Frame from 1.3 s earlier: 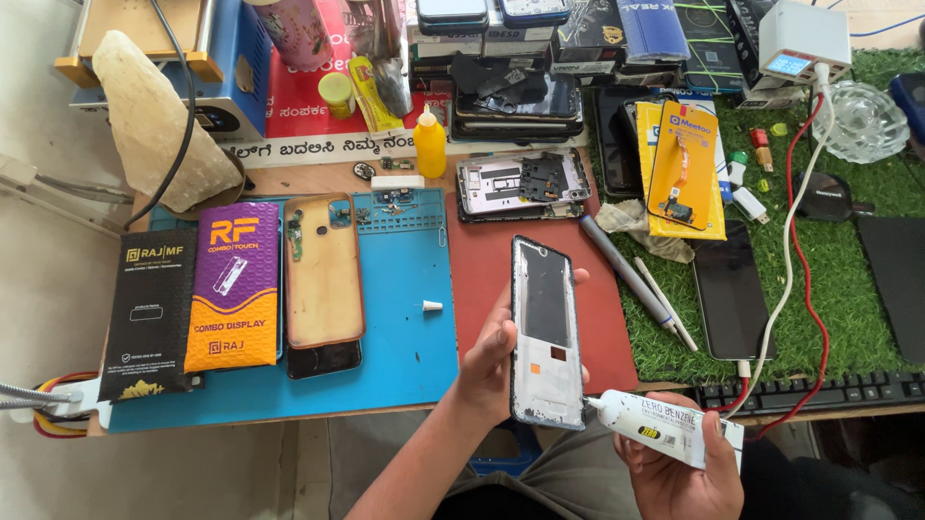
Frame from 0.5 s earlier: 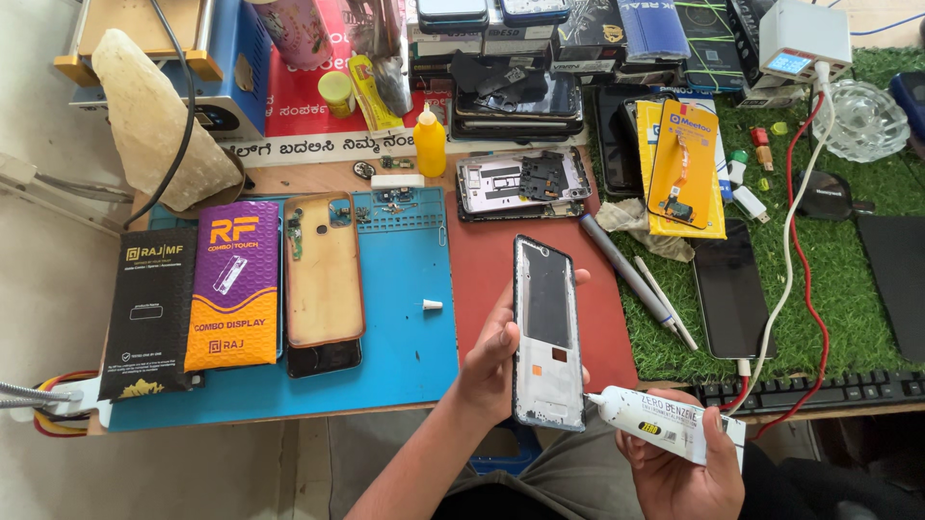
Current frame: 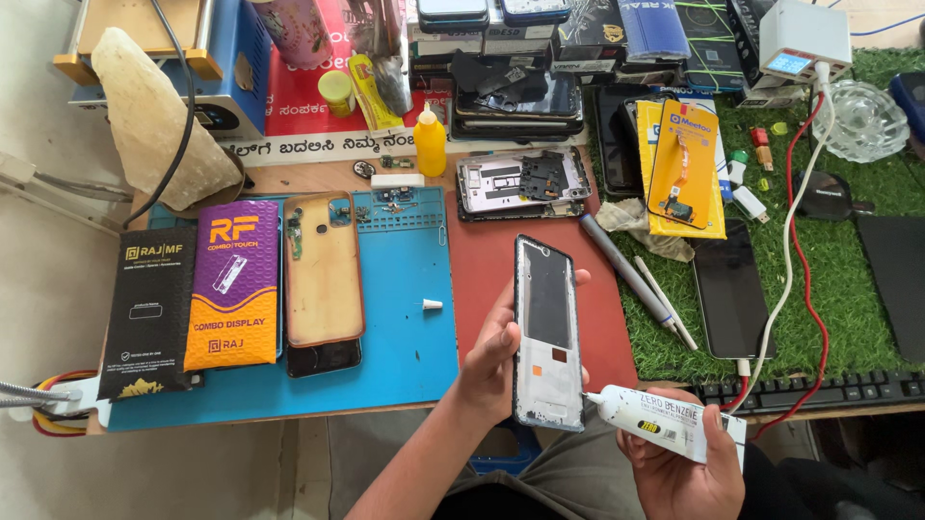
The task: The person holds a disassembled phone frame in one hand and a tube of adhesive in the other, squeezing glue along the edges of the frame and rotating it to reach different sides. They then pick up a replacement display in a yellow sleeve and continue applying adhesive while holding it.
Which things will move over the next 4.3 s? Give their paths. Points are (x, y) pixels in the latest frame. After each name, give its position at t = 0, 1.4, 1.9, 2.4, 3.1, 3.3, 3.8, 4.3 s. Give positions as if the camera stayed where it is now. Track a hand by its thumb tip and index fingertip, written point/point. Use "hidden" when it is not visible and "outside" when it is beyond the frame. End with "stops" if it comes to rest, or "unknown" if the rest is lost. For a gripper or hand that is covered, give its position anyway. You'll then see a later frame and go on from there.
disassembled phone frame: (548, 334) (546, 333) (547, 382) (563, 424) (575, 395) (575, 375) (558, 347) (535, 328)
white adhesive tube: (665, 423) (686, 420) (740, 365) (680, 299) (694, 278) (697, 265) (713, 267) (638, 427)
left hand: (507, 329)/(560, 265) (504, 329)/(561, 266) (492, 338)/(590, 318) (519, 374)/(593, 397) (563, 426)/(568, 332) (584, 448)/(556, 313) (580, 405)/(549, 296) (555, 368)/(529, 282)
right hand: (725, 410)/(658, 389) (749, 413)/(675, 392) (785, 387)/(731, 356) (741, 317)/(671, 274) (746, 298)/(675, 277) (746, 289)/(679, 265) (776, 293)/(709, 259) (672, 414)/(633, 395)

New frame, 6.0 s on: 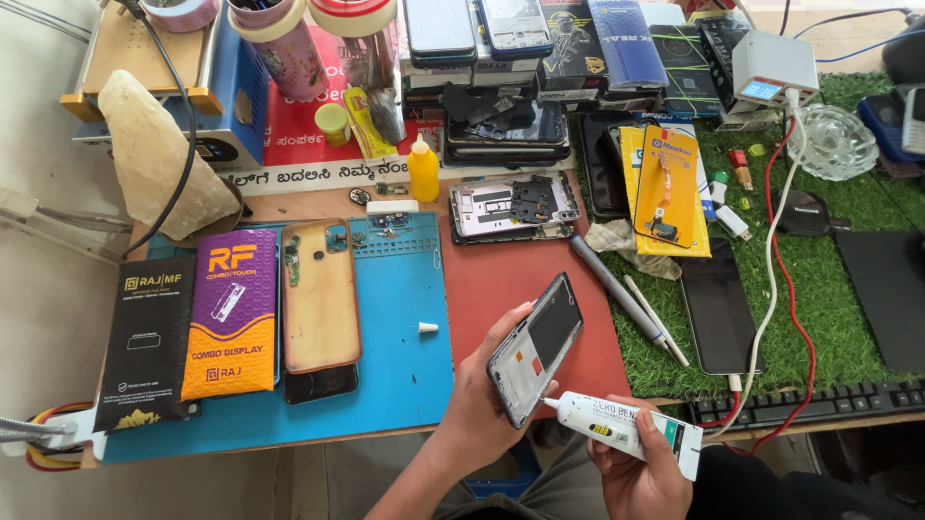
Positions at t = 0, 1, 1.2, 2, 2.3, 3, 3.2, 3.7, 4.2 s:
right hand: (652, 416)/(614, 399) (653, 413)/(618, 397) (654, 412)/(620, 397) (654, 416)/(620, 400) (654, 416)/(620, 401) (656, 416)/(624, 401) (657, 415)/(626, 401) (656, 419)/(624, 404) (664, 418)/(633, 407)

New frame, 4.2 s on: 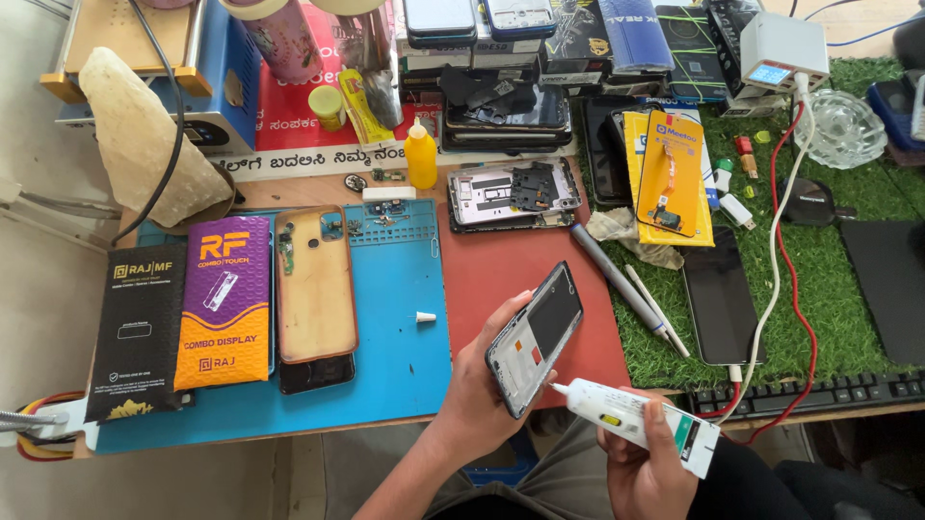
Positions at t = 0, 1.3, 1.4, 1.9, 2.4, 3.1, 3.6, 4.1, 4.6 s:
right hand: (661, 408)/(631, 397) (662, 393)/(624, 392) (663, 393)/(624, 392) (656, 391)/(624, 391) (656, 392)/(628, 393) (658, 390)/(633, 393) (660, 388)/(637, 389) (662, 388)/(641, 389) (664, 387)/(651, 384)

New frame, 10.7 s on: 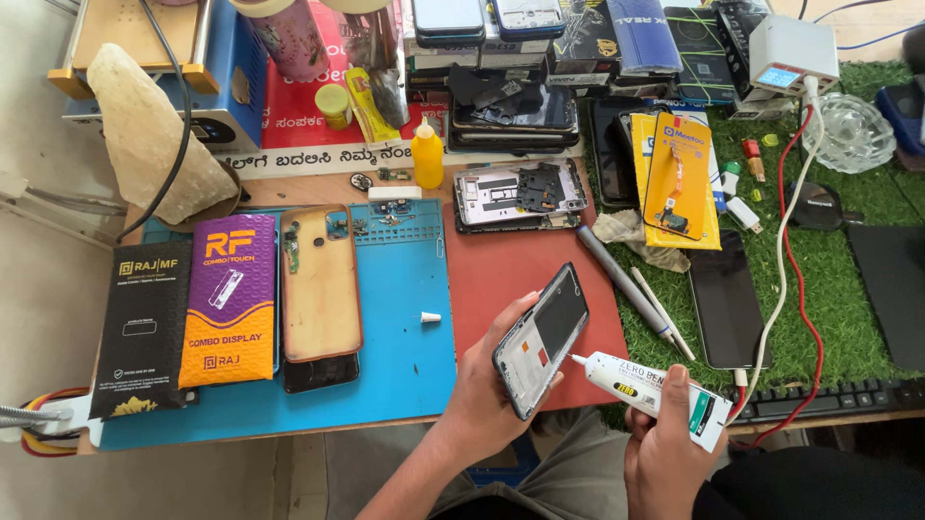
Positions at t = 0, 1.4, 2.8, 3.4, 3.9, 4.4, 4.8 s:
white adhesive tube: (653, 393) (656, 387) (662, 382) (662, 379) (664, 377) stops
right hand: (680, 371)/(663, 378) (683, 365)/(668, 375) (690, 360)/(674, 365) (692, 358)/(675, 362) (695, 356)/(682, 360) (696, 354)/(682, 357) (701, 351)/(686, 355)

